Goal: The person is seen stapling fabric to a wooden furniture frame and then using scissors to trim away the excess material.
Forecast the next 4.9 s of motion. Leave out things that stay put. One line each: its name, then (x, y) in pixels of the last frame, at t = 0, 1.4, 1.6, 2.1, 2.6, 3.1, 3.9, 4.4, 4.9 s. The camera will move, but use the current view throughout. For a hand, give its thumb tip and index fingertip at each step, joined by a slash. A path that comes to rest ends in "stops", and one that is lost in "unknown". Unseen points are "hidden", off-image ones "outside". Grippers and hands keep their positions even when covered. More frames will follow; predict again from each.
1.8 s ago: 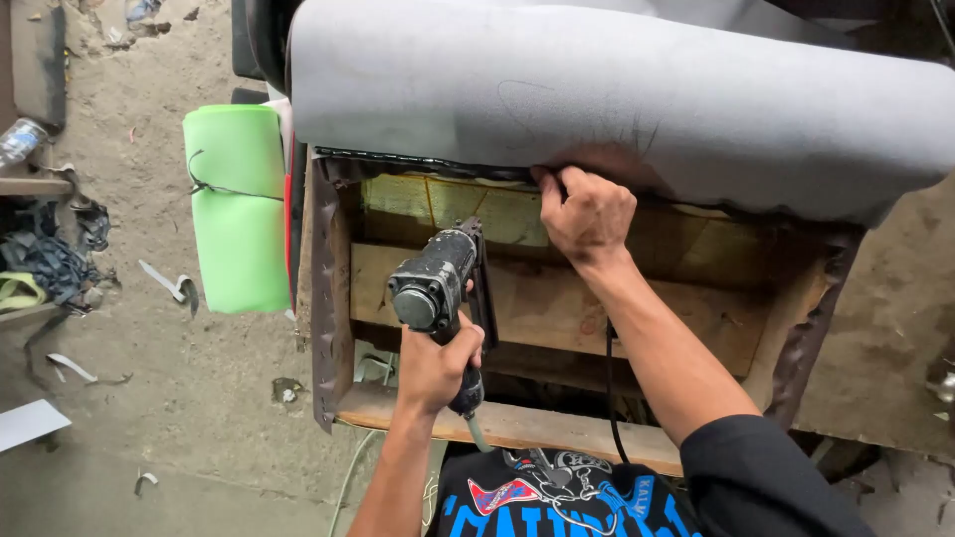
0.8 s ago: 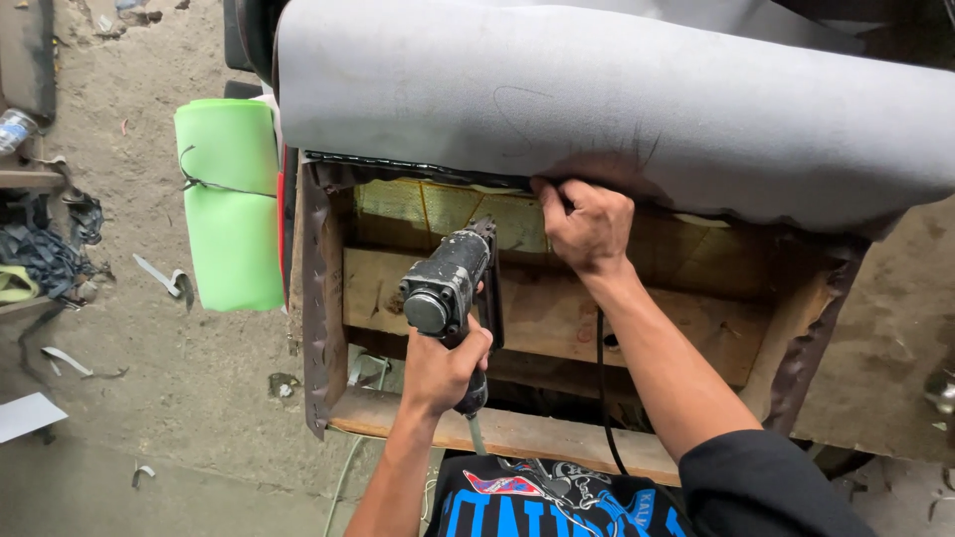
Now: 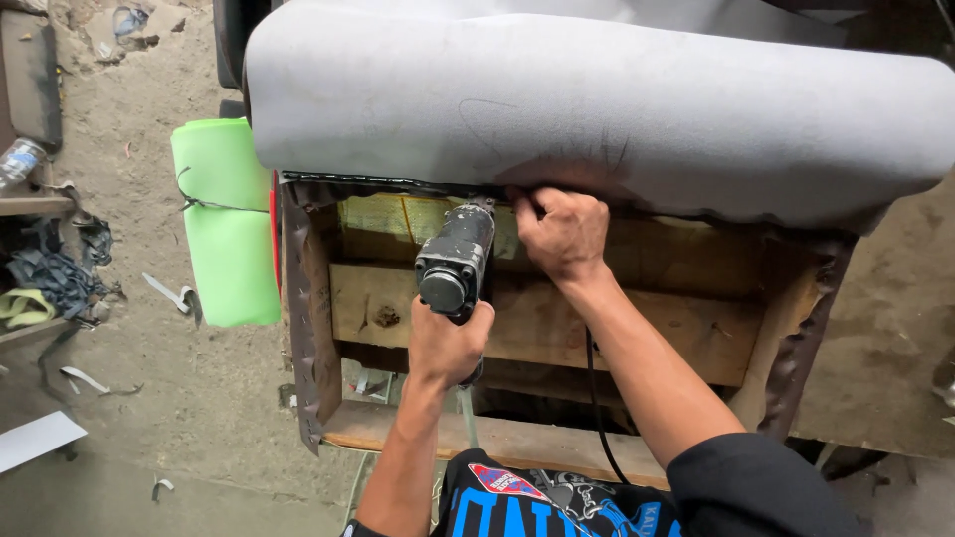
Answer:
pneumatic staple gun: (457, 265) (466, 267) (471, 263) (473, 261) (458, 316) (496, 337) (502, 330) (503, 303) (519, 274)
black piping strip: (513, 192) (520, 193) (518, 194) (521, 195) (546, 199) (593, 204) (576, 200) (557, 196) (560, 197)
left hand: (477, 306)/(476, 336) (487, 313)/(494, 338) (492, 310)/(497, 335) (503, 302)/(514, 318) (488, 358)/(498, 387) (527, 392)/(541, 378) (542, 375)/(556, 378) (536, 353)/(547, 352) (543, 320)/(554, 343)
right hand: (521, 200)/(535, 219) (534, 200)/(555, 225) (530, 202)/(553, 222) (527, 204)/(549, 221) (550, 214)/(570, 224) (646, 205)/(672, 224) (599, 229)/(596, 197) (573, 199)/(586, 207) (578, 204)/(589, 221)

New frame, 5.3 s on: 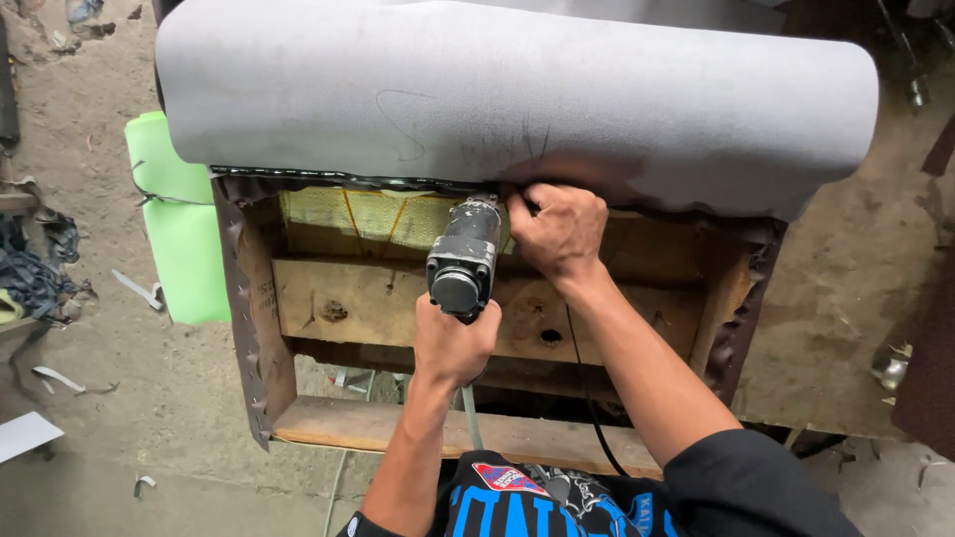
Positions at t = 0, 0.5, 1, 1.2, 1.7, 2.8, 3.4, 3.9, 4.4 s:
pneumatic staple gun: (466, 263) (465, 252) (410, 305) (423, 295) (494, 295) (548, 254) (520, 281) (548, 309) (624, 285)
black piping strip: (501, 189) (502, 186) (505, 192) (517, 194) (541, 195) (567, 198) (550, 197) (578, 202) (585, 201)
left hand: (483, 303)/(471, 333) (481, 297)/(476, 321) (445, 351)/(454, 313) (454, 341)/(466, 332) (530, 343)/(531, 372) (575, 304)/(593, 326) (557, 329)/(572, 344) (598, 355)/(596, 312) (661, 330)/(676, 357)
right hand: (517, 196)/(534, 220) (514, 190)/(530, 217) (556, 203)/(574, 211) (585, 209)/(605, 222) (590, 203)/(609, 221) (584, 206)/(603, 229) (586, 209)/(598, 222) (688, 213)/(716, 235) (683, 207)/(708, 231)

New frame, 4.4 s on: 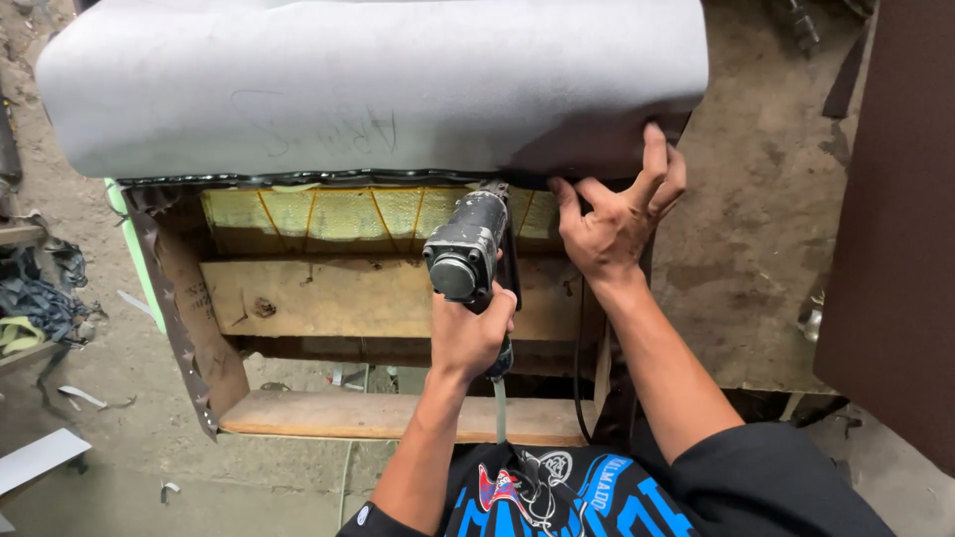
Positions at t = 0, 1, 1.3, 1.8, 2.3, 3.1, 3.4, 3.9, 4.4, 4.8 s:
pneumatic staple gun: (470, 254) (489, 251) (489, 244) (492, 245) (497, 249) (501, 246) (503, 245) (495, 237) (486, 238) (509, 248)
left hand: (511, 294)/(524, 319) (511, 292)/(504, 326) (513, 281)/(508, 315) (515, 284)/(509, 315) (518, 290)/(511, 323) (520, 288)/(512, 319) (518, 284)/(511, 311) (511, 284)/(499, 308) (501, 291)/(509, 316) (551, 300)/(561, 328)
right hand: (557, 174)/(587, 196) (557, 167)/(593, 195) (558, 166)/(592, 197) (559, 167)/(591, 199) (560, 166)/(595, 197) (558, 165)/(595, 197) (559, 163)/(595, 196) (558, 164)/(597, 189) (613, 166)/(629, 181) (612, 173)/(633, 195)

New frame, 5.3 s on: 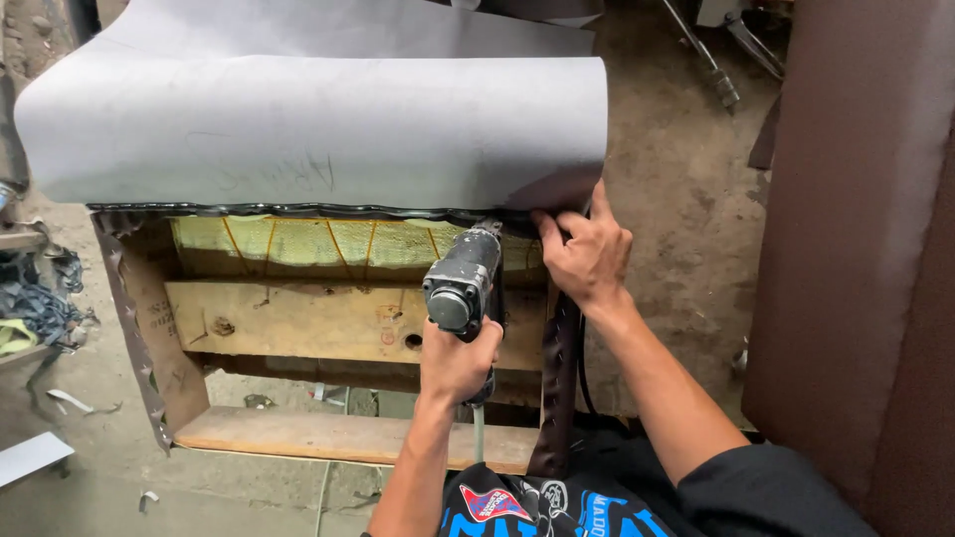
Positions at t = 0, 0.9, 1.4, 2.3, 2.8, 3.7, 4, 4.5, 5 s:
pneumatic staple gun: (464, 283) (455, 287) (467, 316) (528, 268) (525, 260) (525, 262) (527, 261) stops
black piping strip: (430, 213) (428, 216) (438, 218) (456, 215) stops
left hand: (491, 327)/(499, 348) (490, 333)/(498, 353) (504, 371)/(518, 351) (560, 323)/(575, 331) (556, 318)/(563, 289) (555, 322)/(563, 289) (558, 322)/(564, 287) (558, 320)/(565, 284) (558, 313)/(567, 287)
right hand: (539, 216)/(558, 239) (535, 220)/(562, 240) (560, 224)/(579, 241) (571, 214)/(585, 239) (576, 210)/(591, 238) (574, 213)/(587, 244) (575, 213)/(586, 240) (575, 213)/(584, 238) (592, 204)/(597, 240)

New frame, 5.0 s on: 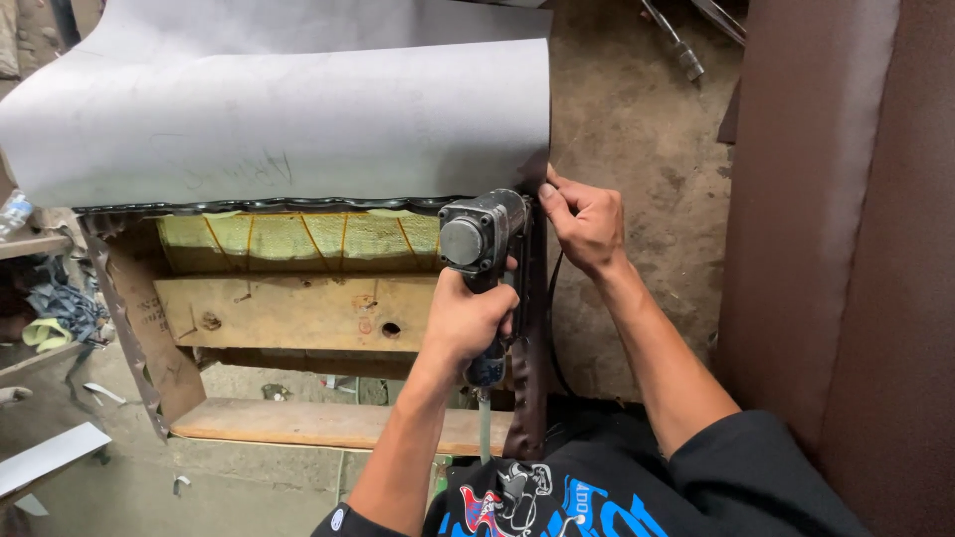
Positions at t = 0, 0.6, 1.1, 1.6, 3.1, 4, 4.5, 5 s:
pneumatic staple gun: (482, 242) (467, 260) (336, 435) (239, 531) hidden (389, 356) (408, 354) (411, 348)
wooden furniture frame: (328, 315) (328, 315) (328, 315) (321, 320) (292, 295) (268, 308) stops
grey upholstery fabric sheet: (286, 110) (286, 110) (286, 110) (277, 130) (368, 151) (319, 175) stops
black piping strip: (409, 203) (394, 215) (364, 276) stops
left hand: (511, 298)/(522, 273) (500, 309)/(510, 320) (373, 477)/(382, 436) outside outside (396, 392)/(376, 418) (418, 389)/(395, 410) (427, 374)/(398, 397)
right hand: (548, 188)/(556, 224) (548, 182)/(557, 214) (544, 348)/(564, 320) (504, 402)/(536, 390) (472, 450)/(495, 436) (460, 296)/(480, 218) (462, 295)/(484, 223) (470, 299)/(484, 225)

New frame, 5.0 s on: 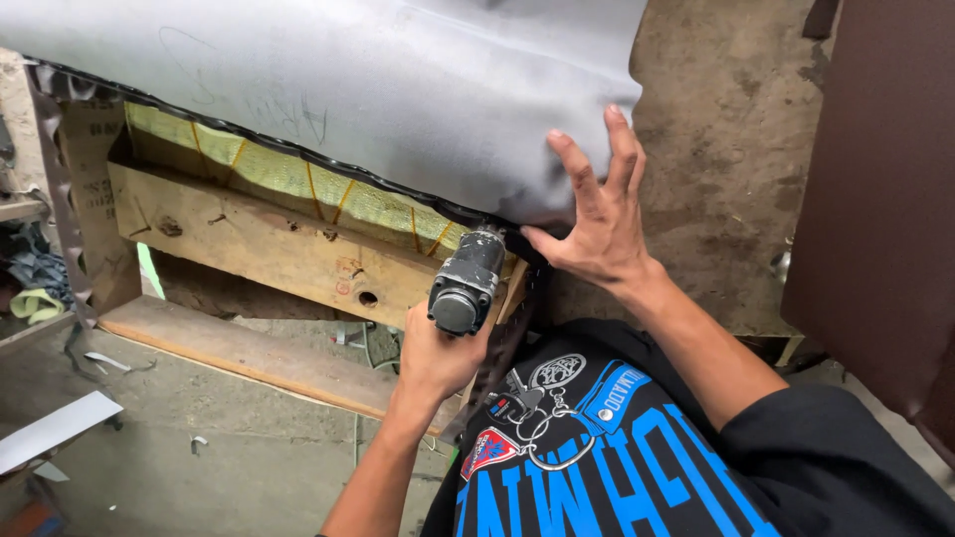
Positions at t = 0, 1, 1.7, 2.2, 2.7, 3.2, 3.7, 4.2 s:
pneumatic staple gun: (467, 283) (480, 293) (490, 289) (490, 293) (502, 291) (511, 304) stops
left hand: (486, 310)/(459, 335) (489, 330)/(466, 344) (504, 325)/(484, 336) (491, 333)/(487, 347) (505, 326)/(497, 333) (510, 342)/(503, 344) (517, 340)/(511, 328) (520, 346)/(516, 336)
right hand: (526, 229)/(552, 138) (529, 236)/(552, 136) (530, 234)/(552, 137) (556, 229)/(558, 136) (550, 223)/(555, 136) (545, 217)/(557, 137) stops

